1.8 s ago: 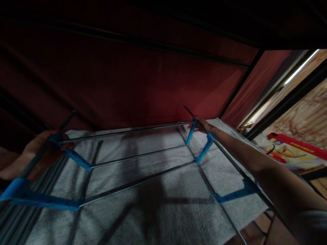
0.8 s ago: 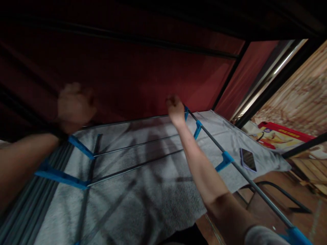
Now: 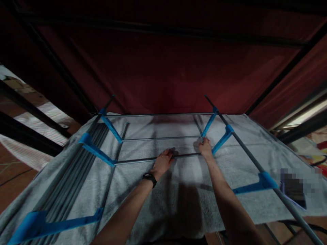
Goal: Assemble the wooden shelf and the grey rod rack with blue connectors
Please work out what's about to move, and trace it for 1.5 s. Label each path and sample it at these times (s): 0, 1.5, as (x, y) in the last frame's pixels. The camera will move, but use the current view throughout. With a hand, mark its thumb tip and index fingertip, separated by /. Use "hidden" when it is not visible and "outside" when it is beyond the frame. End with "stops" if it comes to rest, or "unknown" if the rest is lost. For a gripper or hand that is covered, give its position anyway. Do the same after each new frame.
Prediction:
left hand: (174, 159)/(174, 156) (178, 142)/(180, 139)

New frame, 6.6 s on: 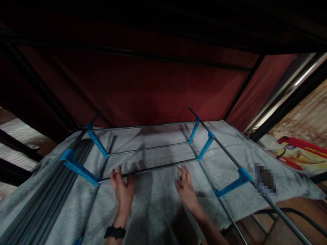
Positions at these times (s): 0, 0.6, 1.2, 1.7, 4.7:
left hand: (129, 174)/(121, 166) (137, 201)/(135, 191) (129, 173)/(121, 163) unknown
right hand: (180, 181)/(180, 168) (182, 192)/(181, 181) (188, 173)/(189, 161) (195, 157)/(196, 145) (199, 149)/(199, 148)

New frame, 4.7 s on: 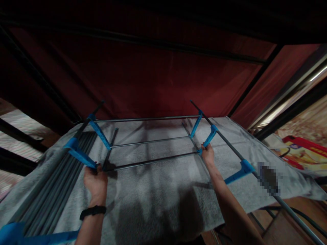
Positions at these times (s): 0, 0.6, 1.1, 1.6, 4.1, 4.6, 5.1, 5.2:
grey metal rod: hidden hidden hidden hidden hidden (110, 142) (136, 141) (140, 143)
right hand: (203, 146)/(202, 145) (204, 148)/(203, 145) (187, 180)/(186, 170) (187, 183)/(183, 173) (186, 179)/(184, 170) stops

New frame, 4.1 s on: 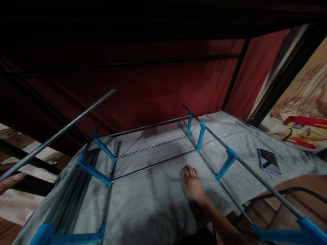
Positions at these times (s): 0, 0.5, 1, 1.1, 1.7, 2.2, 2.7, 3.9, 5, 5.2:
grey metal rod: hidden (109, 152) (134, 149) (138, 150) (146, 149) (148, 147) (148, 145) (147, 142) stops
right hand: (187, 177)/(183, 169) (187, 177)/(183, 168) (187, 177)/(183, 168) (188, 178)/(183, 168) (187, 177)/(183, 169) (187, 176)/(183, 168) (186, 177)/(182, 169) (188, 180)/(181, 172) (188, 171)/(185, 164) (189, 157)/(188, 151)

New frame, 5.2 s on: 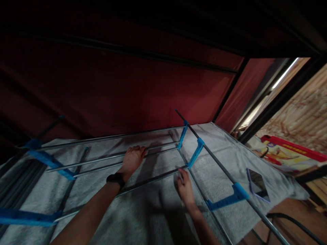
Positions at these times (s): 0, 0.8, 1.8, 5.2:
right hand: (179, 179)/(178, 170) (181, 149)/(182, 140) (180, 151)/(182, 143) (63, 179)/(61, 175)

